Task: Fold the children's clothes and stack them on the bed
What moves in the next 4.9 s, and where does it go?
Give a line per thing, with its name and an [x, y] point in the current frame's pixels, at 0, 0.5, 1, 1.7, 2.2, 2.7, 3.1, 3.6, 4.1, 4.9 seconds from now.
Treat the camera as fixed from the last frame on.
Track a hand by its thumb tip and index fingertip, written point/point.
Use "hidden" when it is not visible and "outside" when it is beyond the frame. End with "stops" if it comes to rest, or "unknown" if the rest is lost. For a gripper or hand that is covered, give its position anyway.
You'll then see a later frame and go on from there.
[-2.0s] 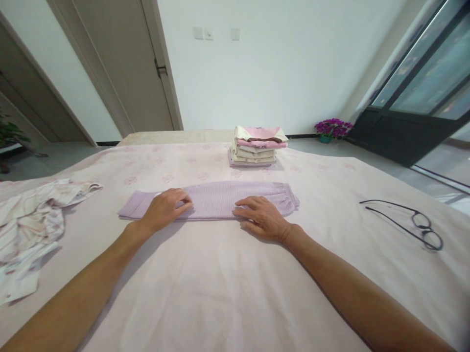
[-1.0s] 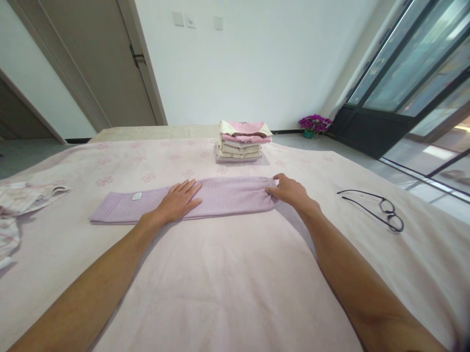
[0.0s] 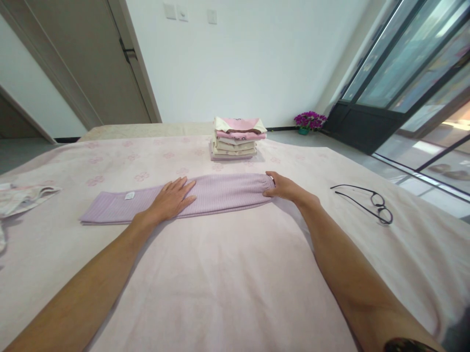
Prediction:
left hand: [194, 197]/[194, 183] [194, 197]/[194, 183] [194, 198]/[194, 183] [182, 202]/[182, 186] [133, 204]/[132, 190] [119, 200]/[110, 191] [104, 198]/[102, 198] [109, 201]/[92, 209] [114, 202]/[100, 205] [108, 198]/[101, 207]
right hand: [266, 194]/[265, 173] [243, 197]/[240, 181] [237, 197]/[236, 183] [234, 194]/[235, 180] unknown

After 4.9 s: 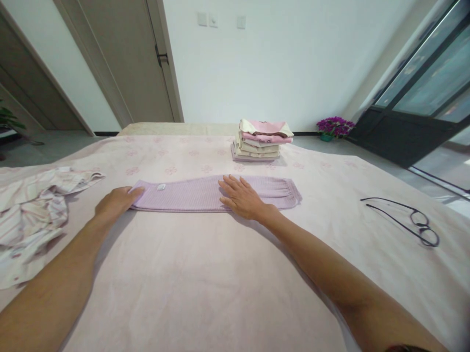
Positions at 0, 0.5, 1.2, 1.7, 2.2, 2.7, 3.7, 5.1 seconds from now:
lilac ribbed children's pants: [213, 195] [211, 194] [233, 188] [233, 190] [242, 187] [250, 192] [252, 194] [253, 194]
left hand: [144, 187]/[137, 195] [144, 182]/[141, 180] [213, 207]/[207, 183] [207, 206]/[205, 180] [205, 202]/[213, 182] [216, 204]/[232, 197] [221, 208]/[236, 201] [244, 200]/[246, 187]
right hand: [222, 200]/[220, 184] [215, 208]/[212, 192] [216, 188]/[211, 195] [223, 185]/[220, 178] [264, 167]/[257, 158] [284, 192]/[278, 178] [291, 196]/[285, 180] [263, 197]/[260, 183]

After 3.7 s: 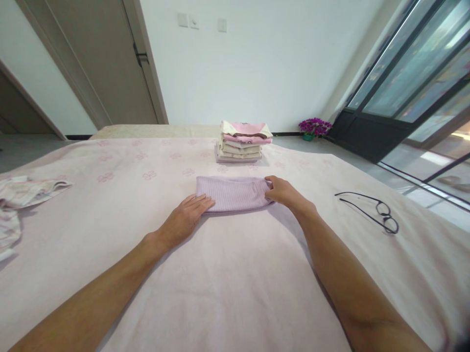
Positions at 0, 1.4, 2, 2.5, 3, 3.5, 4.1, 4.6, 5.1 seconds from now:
lilac ribbed children's pants: [234, 195] [235, 195] [232, 195] [228, 194] [202, 205] [205, 206] [205, 206] [205, 206] [200, 205]
left hand: [201, 212]/[216, 204] [226, 202]/[228, 188] [201, 186]/[188, 172] [201, 184]/[198, 182] [166, 194]/[160, 183] [193, 207]/[191, 191] [191, 206]/[191, 190] [191, 207]/[191, 191] [168, 199]/[154, 180]
right hand: [270, 194]/[266, 179] [244, 198]/[242, 184] [259, 186]/[274, 175] [257, 187]/[259, 180] [240, 190]/[246, 175] [217, 208]/[216, 191] [221, 207]/[221, 190] [229, 203]/[227, 188] [230, 199]/[228, 187]

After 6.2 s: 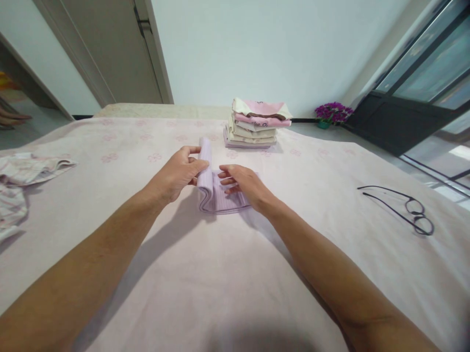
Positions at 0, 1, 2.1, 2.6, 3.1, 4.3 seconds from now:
lilac ribbed children's pants: [215, 189] [240, 181] [230, 184] [193, 129] hidden [205, 141]
left hand: [211, 165]/[206, 152] [249, 189]/[245, 173] [204, 166]/[191, 152] [159, 161]/[146, 153] [166, 163]/[157, 151] [105, 172]/[103, 161]
right hand: [227, 166]/[216, 169] [247, 191]/[250, 184] [242, 185]/[244, 180] [207, 129]/[210, 128] unknown

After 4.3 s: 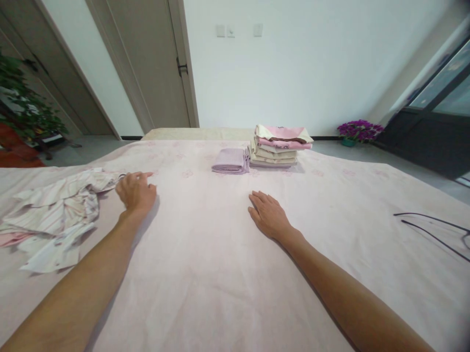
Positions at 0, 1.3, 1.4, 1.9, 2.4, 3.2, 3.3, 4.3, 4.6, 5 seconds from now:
cream pants with pink stripes: [62, 203] [123, 224] [124, 224] [126, 224] [124, 223] [201, 221] [202, 220] [208, 220] [207, 218] [211, 211]
left hand: [153, 185]/[152, 177] [192, 231]/[199, 222] [191, 231]/[198, 222] [188, 225]/[194, 219] [189, 227]/[195, 222] [189, 234]/[197, 212] [186, 232]/[194, 212] [150, 210]/[147, 212] [146, 194]/[147, 198] unknown
right hand: [251, 208]/[249, 197] [252, 208]/[249, 197] [252, 208]/[249, 198] [252, 208]/[249, 198] [236, 223]/[230, 200] [264, 189]/[261, 188] [269, 191]/[266, 191] [274, 193]/[270, 196] [273, 191]/[269, 195] [279, 189]/[273, 189]

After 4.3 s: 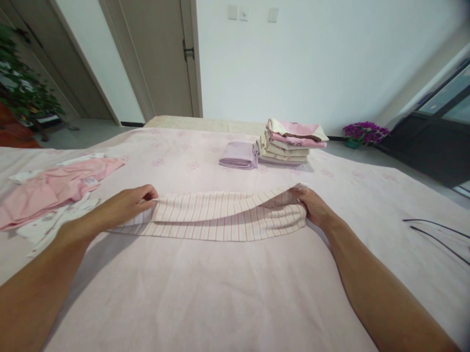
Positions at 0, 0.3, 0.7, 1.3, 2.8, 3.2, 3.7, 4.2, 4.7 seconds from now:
cream pants with pink stripes: [217, 215] [217, 213] [219, 205] [221, 205] [241, 221] [241, 221] [242, 223] [242, 225] [246, 230]
left hand: [157, 201]/[153, 203] [154, 184]/[154, 188] unknown
right hand: [287, 191]/[282, 194] [286, 189]/[281, 194] [291, 187]/[284, 187] [288, 205]/[290, 189] [307, 186]/[312, 177] [308, 190]/[315, 184] [315, 200]/[325, 191] [326, 214]/[331, 209] [287, 219]/[286, 202]

